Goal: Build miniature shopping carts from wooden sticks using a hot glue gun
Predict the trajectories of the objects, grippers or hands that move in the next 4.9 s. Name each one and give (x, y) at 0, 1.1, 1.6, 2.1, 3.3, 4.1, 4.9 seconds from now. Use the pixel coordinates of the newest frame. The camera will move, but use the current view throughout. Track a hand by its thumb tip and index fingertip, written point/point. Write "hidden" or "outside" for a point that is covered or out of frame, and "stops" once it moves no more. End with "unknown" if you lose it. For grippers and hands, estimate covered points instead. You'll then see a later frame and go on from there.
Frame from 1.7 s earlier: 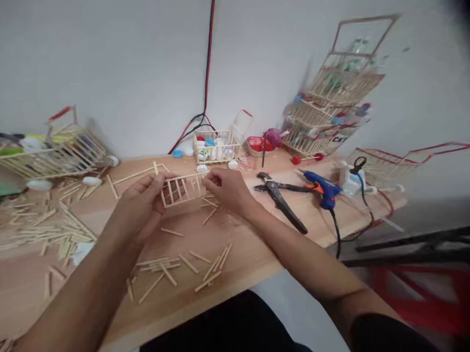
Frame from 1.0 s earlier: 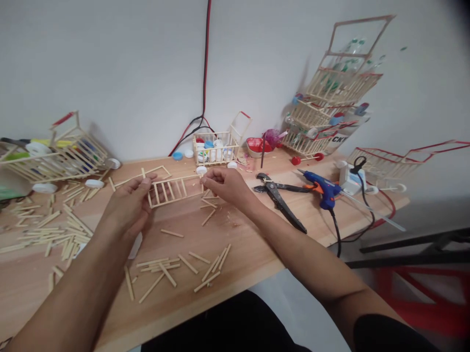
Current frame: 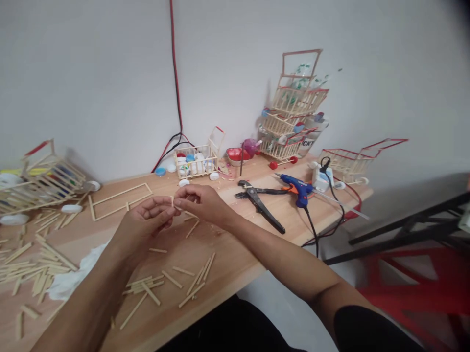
blue hot glue gun: (298, 189) (298, 187) (277, 191) (237, 197) (219, 200) (207, 211) (205, 210)
short wooden stick: (173, 202) (177, 209) (179, 208) (175, 206) (175, 208) (152, 203) (154, 203)
left hand: (178, 210)/(174, 202) (180, 210)/(179, 211) (180, 211)/(181, 214) (176, 209)/(173, 207) (175, 210)/(173, 210) (150, 199)/(151, 204) (150, 197)/(150, 204)
right hand: (172, 202)/(174, 203) (299, 189)/(303, 202) unknown

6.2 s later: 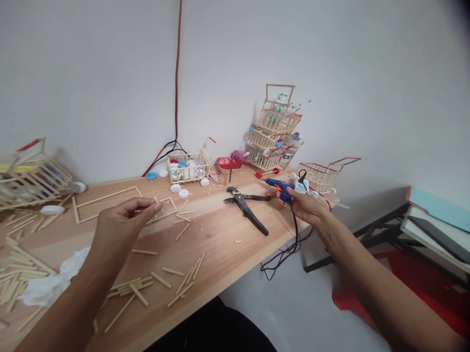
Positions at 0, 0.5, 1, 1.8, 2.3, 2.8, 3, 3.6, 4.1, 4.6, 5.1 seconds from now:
ladder-like wooden stick panel: (156, 211) (156, 211) (156, 211) (156, 211) (156, 211) (149, 214) (147, 215) (152, 214) (160, 214) stops
short wooden stick: (157, 202) (163, 205) (165, 207) (171, 210) (181, 195) (182, 195) (181, 194) (173, 197) (173, 204) (171, 207) (171, 208)
left hand: (163, 206)/(158, 205) (167, 208)/(162, 208) (169, 209)/(167, 211) (173, 213)/(170, 215) (153, 201)/(152, 195) unknown

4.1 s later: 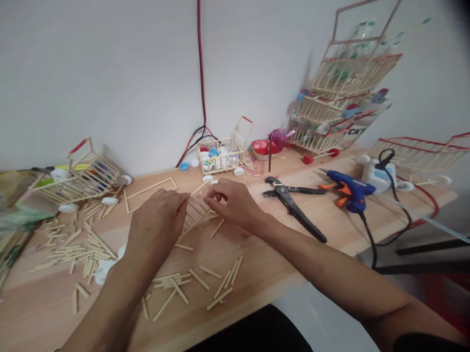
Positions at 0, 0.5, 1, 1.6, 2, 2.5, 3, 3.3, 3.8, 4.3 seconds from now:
ladder-like wooden stick panel: (192, 208) (194, 209) (194, 210) (195, 203) (192, 201) (197, 188) (213, 169) (196, 178) (189, 181) (195, 182)
short wooden stick: (205, 199) (204, 202) (203, 203) (207, 191) (202, 195) (208, 187) (219, 172) (208, 180) (204, 182) (214, 183)
left hand: (186, 202)/(190, 203) (187, 205)/(190, 205) (188, 204)/(191, 204) (180, 202)/(184, 204) (177, 200)/(190, 193) (179, 187)/(188, 175) (198, 197)/(198, 191) (200, 191)/(199, 188) (199, 192)/(197, 191) (208, 193)/(205, 194)
right hand: (207, 200)/(209, 203) (206, 200)/(209, 204) (203, 199)/(209, 203) (213, 183)/(213, 180) (207, 194)/(204, 193) (211, 186)/(212, 193) (220, 175)/(224, 185) (215, 184)/(218, 192) (213, 185)/(216, 186) (213, 187)/(214, 186)

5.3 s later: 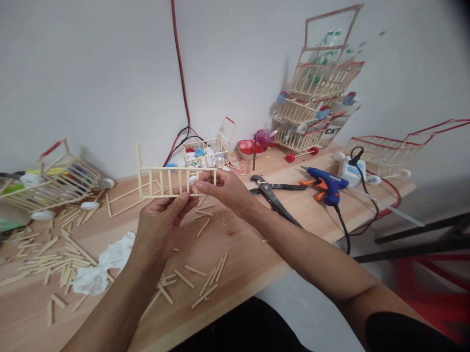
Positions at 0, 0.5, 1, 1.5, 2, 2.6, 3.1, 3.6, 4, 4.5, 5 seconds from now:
ladder-like wooden stick panel: (177, 182) (175, 182) (176, 184) (176, 183) (171, 183) (167, 181) (184, 188) (184, 187) (185, 188) (181, 187) (162, 185)
short wooden stick: (196, 182) (195, 181) (189, 182) (189, 182) (191, 181) (185, 178) (201, 188) (199, 187) (200, 188) (197, 187) (180, 180)
left hand: (191, 194)/(187, 194) (190, 193)/(186, 193) (190, 195)/(187, 193) (193, 194)/(188, 193) (190, 194)/(184, 193) (183, 193)/(178, 194) (196, 200)/(194, 199) (194, 200)/(192, 200) (195, 200)/(192, 202) (192, 199)/(189, 201) (178, 193)/(174, 193)
right hand: (194, 186)/(198, 184) (195, 182)/(195, 182) (194, 184)/(196, 185) (194, 183)/(197, 187) (196, 182)/(193, 179) (213, 160)/(205, 167) (197, 182)/(191, 176) (204, 173)/(207, 174) (211, 164)/(212, 167) (228, 148)/(224, 153) (223, 159)/(225, 163)

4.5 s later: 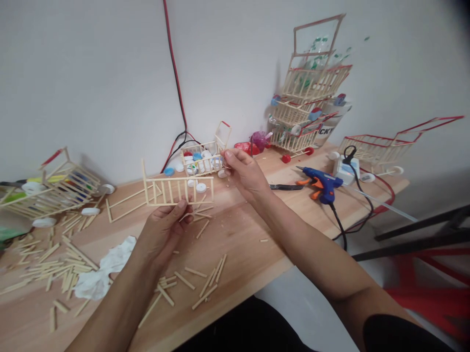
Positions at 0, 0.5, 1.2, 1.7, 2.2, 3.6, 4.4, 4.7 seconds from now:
ladder-like wooden stick panel: (179, 191) (161, 189) (162, 190) (169, 188) (170, 201) (164, 214) stops
short wooden stick: (195, 190) (178, 183) (180, 186) (180, 186) (185, 196) (176, 209) stops
left hand: (190, 202)/(187, 204) (176, 196)/(173, 196) (178, 198)/(175, 199) (179, 199)/(171, 196) (148, 198)/(146, 202) (158, 238)/(163, 239) (198, 234)/(198, 238) (188, 230)/(191, 234)
right hand: (224, 152)/(220, 156) (220, 162)/(222, 166) (196, 183)/(200, 186) (200, 183)/(205, 188) (200, 193)/(202, 198) (200, 197)/(204, 205) (205, 190)/(209, 199) (203, 189)/(204, 198)

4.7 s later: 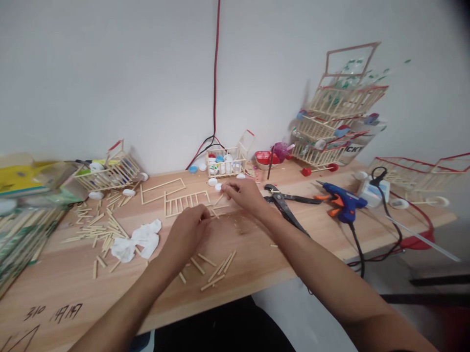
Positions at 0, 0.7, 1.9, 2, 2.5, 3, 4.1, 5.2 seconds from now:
ladder-like wooden stick panel: (187, 202) (187, 202) (187, 202) (187, 202) (187, 202) (187, 202) (187, 202) (197, 196)
short wooden stick: (215, 214) (214, 196) (203, 199) (204, 199) (205, 198) (199, 203) (201, 202) (210, 194)
left hand: (206, 220)/(208, 224) (206, 193)/(205, 198) (176, 188)/(180, 191) (175, 188)/(179, 191) (176, 188)/(179, 191) (175, 188)/(179, 192) (181, 191)/(184, 192) (196, 205)/(195, 191)
right hand: (223, 187)/(223, 195) (213, 189)/(216, 195) (201, 192)/(206, 197) (201, 190)/(208, 196) (209, 186)/(209, 190) (203, 200)/(202, 202) (202, 199)/(201, 203) (212, 190)/(213, 194)

